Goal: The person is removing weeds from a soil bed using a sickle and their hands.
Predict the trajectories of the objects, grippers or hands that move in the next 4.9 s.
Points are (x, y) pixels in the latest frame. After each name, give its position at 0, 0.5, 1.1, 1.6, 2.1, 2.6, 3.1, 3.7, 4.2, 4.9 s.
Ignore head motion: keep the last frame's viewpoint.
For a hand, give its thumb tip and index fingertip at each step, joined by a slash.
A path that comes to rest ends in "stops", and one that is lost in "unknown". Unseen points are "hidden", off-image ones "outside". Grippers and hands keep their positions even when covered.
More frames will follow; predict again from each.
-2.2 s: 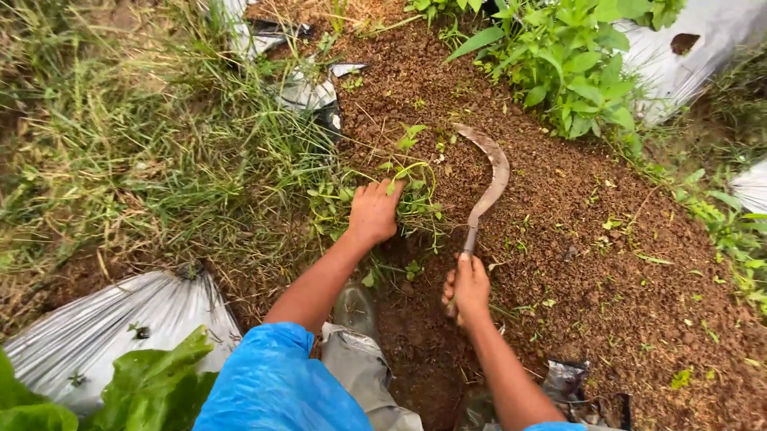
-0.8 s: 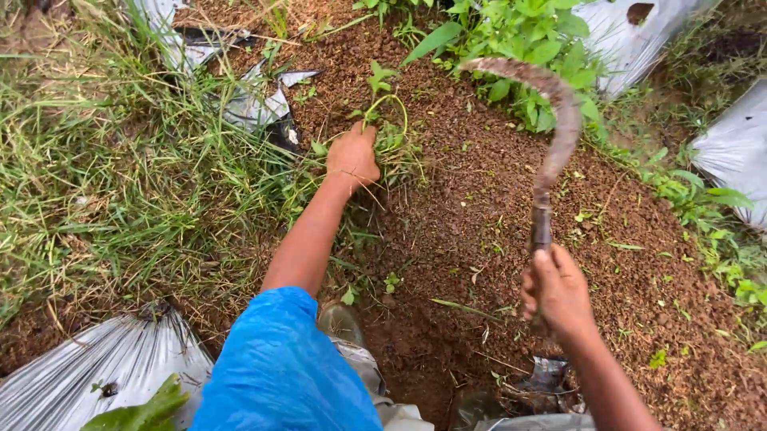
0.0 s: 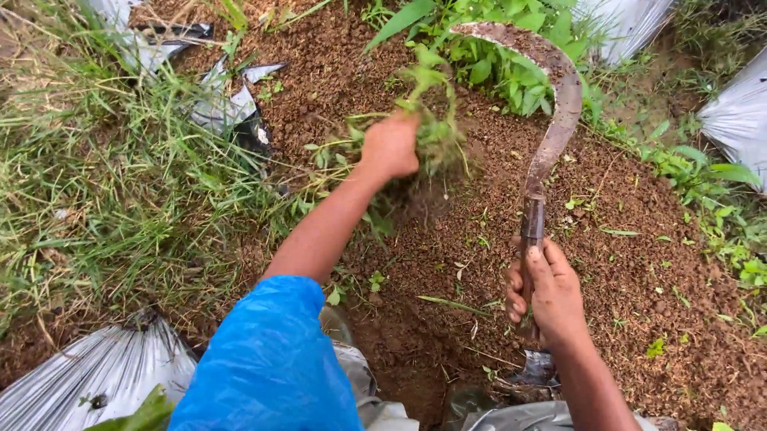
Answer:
curved sickle with wooden handle: (538, 171) (553, 171) (568, 176) (570, 188) (601, 220) (627, 208) (626, 205) (628, 212) (662, 221) outside
bunch of leafy green weeds: (410, 144) (417, 125) (435, 157) (443, 202) (442, 270) (434, 203) (438, 206) (433, 208) (456, 251) (467, 216)
left hand: (393, 157)/(420, 117) (403, 142)/(426, 97) (422, 170)/(463, 129) (426, 201)/(463, 182) (447, 277)/(481, 280) (418, 203)/(441, 193) (418, 216)/(448, 195) (415, 222)/(436, 197) (458, 246)/(474, 246) (464, 221)/(472, 219)
right hand: (531, 253)/(513, 240) (542, 253)/(522, 239) (562, 262)/(539, 247) (569, 273)/(545, 257) (599, 299)/(572, 283) (618, 286)/(588, 271) (616, 283)/(585, 268) (618, 289)/(590, 271) (643, 298)/(611, 279) outside

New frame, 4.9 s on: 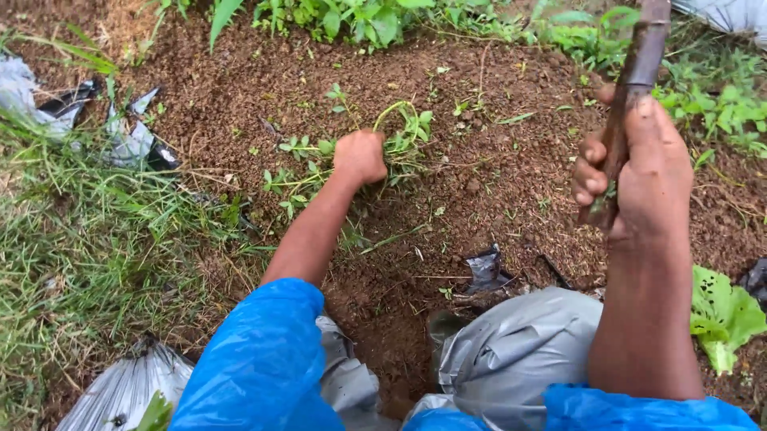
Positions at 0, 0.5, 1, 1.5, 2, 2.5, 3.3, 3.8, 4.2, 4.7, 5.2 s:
curved sickle with wooden handle: (645, 54) (527, 164) (514, 134) (524, 116) (534, 121) (472, 107) (510, 169) (496, 171) (552, 150) (484, 187) (506, 158)
bunch of leafy green weeds: (369, 156) (419, 179) (403, 176) (399, 175) (397, 176) (396, 177) (394, 179) (393, 183) (392, 184) (390, 187) (388, 191)
left hand: (367, 162)/(376, 157) (421, 180)/(452, 171) (415, 181)/(427, 171) (408, 186)/(424, 168) (411, 186)/(425, 167) (412, 186)/(426, 167) (409, 187)/(427, 171) (410, 190)/(426, 177) (408, 190)/(423, 176) (408, 191)/(421, 181) (406, 192)/(415, 183)
right hand: (641, 100)/(603, 94) (531, 214)/(517, 220) (510, 179)/(498, 184) (513, 163)/(504, 167) (525, 164)/(510, 171) (487, 130)/(475, 150) (520, 227)/(507, 228) (507, 224)/(499, 224) (534, 196)/(519, 200) (505, 238)/(495, 240) (516, 216)/(508, 213)

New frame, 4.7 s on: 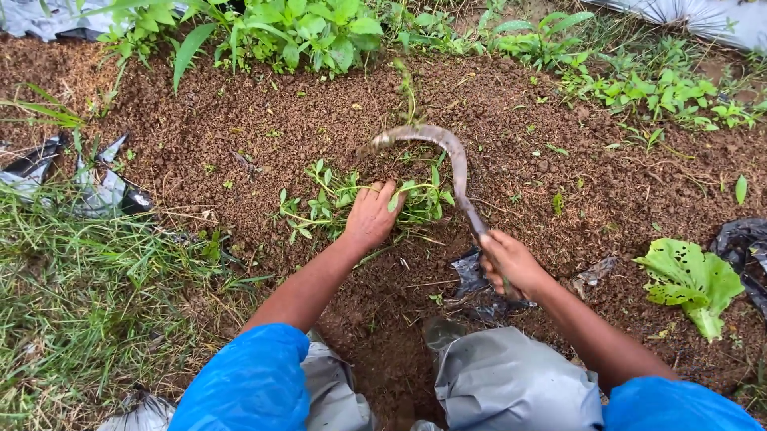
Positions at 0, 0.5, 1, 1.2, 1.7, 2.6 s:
curved sickle with wooden handle: (460, 192) (476, 162) (465, 233) (499, 212) (478, 230) (599, 264)
bunch of leafy green weeds: (372, 204) (369, 207) (377, 203) (377, 204) (379, 215) (432, 222)
left hand: (389, 205)/(400, 195) (387, 206)/(395, 197) (387, 214)/(405, 188) (387, 216)/(402, 191) (379, 233)/(400, 186) (436, 231)/(463, 227)
right hand: (488, 238)/(479, 241) (494, 215)/(486, 213) (495, 286)/(490, 293) (511, 264)/(501, 264) (500, 282)/(493, 282) (575, 308)/(558, 304)

